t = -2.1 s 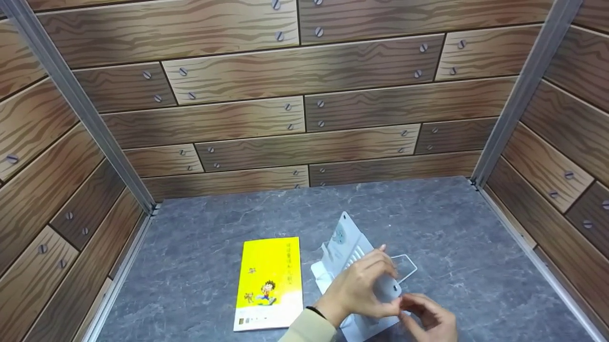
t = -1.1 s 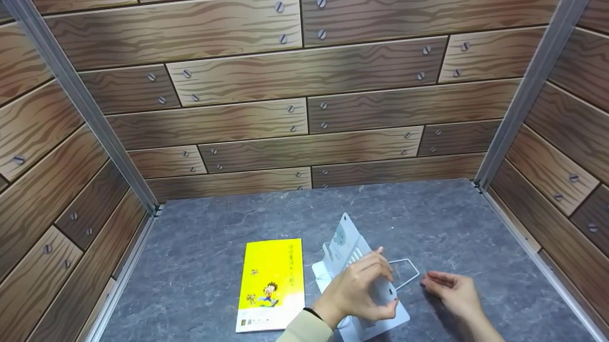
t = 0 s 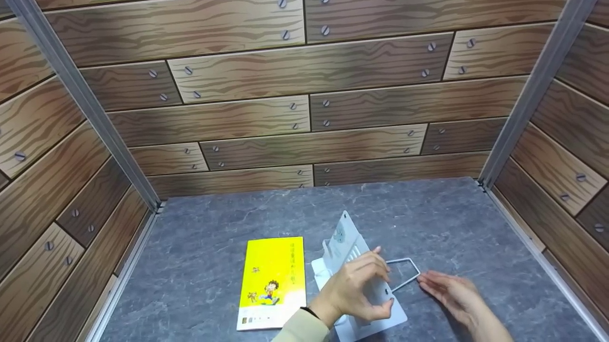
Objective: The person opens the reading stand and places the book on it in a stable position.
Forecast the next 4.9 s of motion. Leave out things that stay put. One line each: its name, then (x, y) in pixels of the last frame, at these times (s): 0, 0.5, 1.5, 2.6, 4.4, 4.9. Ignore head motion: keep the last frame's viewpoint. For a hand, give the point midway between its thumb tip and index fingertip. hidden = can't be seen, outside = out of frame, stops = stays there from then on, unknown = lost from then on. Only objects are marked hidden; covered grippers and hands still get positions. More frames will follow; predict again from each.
left hand: (395, 291) (396, 291) (393, 293) (400, 292) (413, 294) (411, 295)
right hand: (432, 276) (424, 269) (414, 268) (395, 274) (388, 279) unknown

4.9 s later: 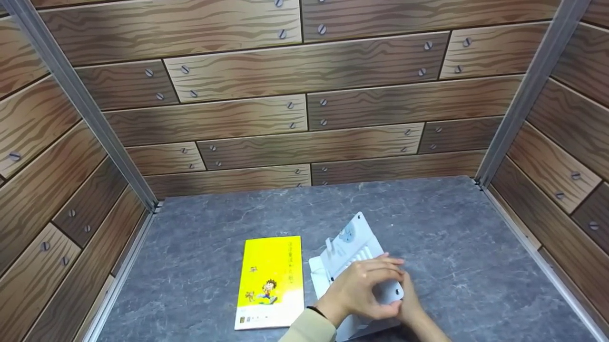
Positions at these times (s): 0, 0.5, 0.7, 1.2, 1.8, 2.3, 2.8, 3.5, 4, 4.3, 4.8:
light blue reading stand: (359, 263) (360, 263) (360, 263) (360, 264) (361, 265) (362, 272) stops
left hand: (408, 293) (410, 292) (412, 292) (413, 291) (408, 288) (399, 276) (373, 244) (351, 227) (351, 227) stops

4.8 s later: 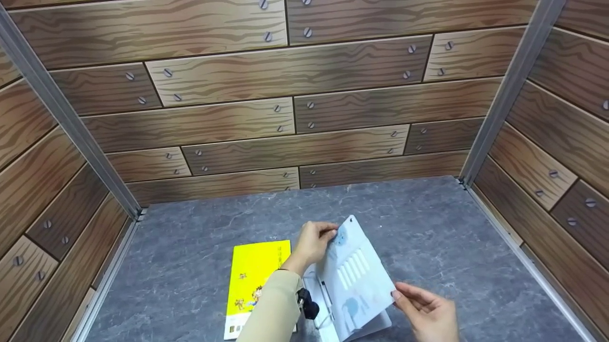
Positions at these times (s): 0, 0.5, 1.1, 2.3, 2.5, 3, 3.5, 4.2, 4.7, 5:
left hand: (345, 231) (347, 231) (346, 231) (339, 233) (338, 234) (334, 235) (332, 237) (328, 239) (325, 242) (324, 244)
right hand: (400, 287) (400, 289) (402, 289) (408, 277) (408, 276) (409, 269) (410, 264) (410, 257) (409, 252) (409, 249)

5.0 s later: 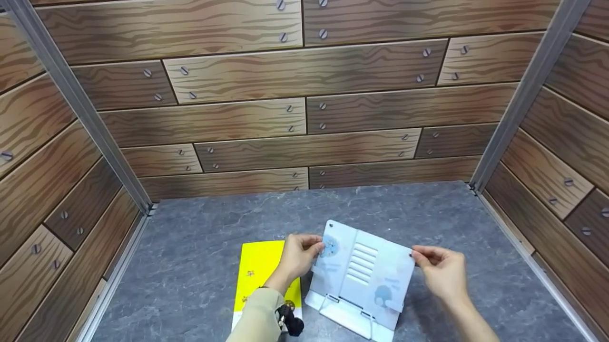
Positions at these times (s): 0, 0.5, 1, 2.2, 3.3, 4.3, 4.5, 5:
left hand: (333, 244) (331, 246) (330, 248) (327, 250) (325, 252) stops
right hand: (418, 252) (416, 246) (414, 241) (409, 234) (404, 229) stops

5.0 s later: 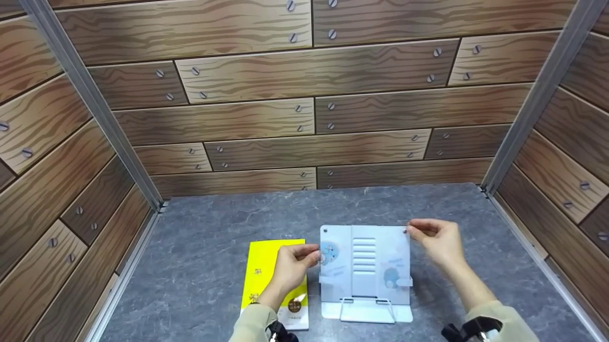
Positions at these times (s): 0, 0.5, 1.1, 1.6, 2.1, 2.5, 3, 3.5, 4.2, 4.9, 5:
left hand: (328, 252) (315, 251) (291, 251) (270, 255) (255, 262) (254, 264) (256, 267) (254, 272) (255, 277) (254, 283) (254, 283)
right hand: (413, 228) (415, 223) (396, 231) (376, 242) (349, 258) (334, 266) (320, 281) (316, 294) (317, 295) (311, 301) (311, 301)

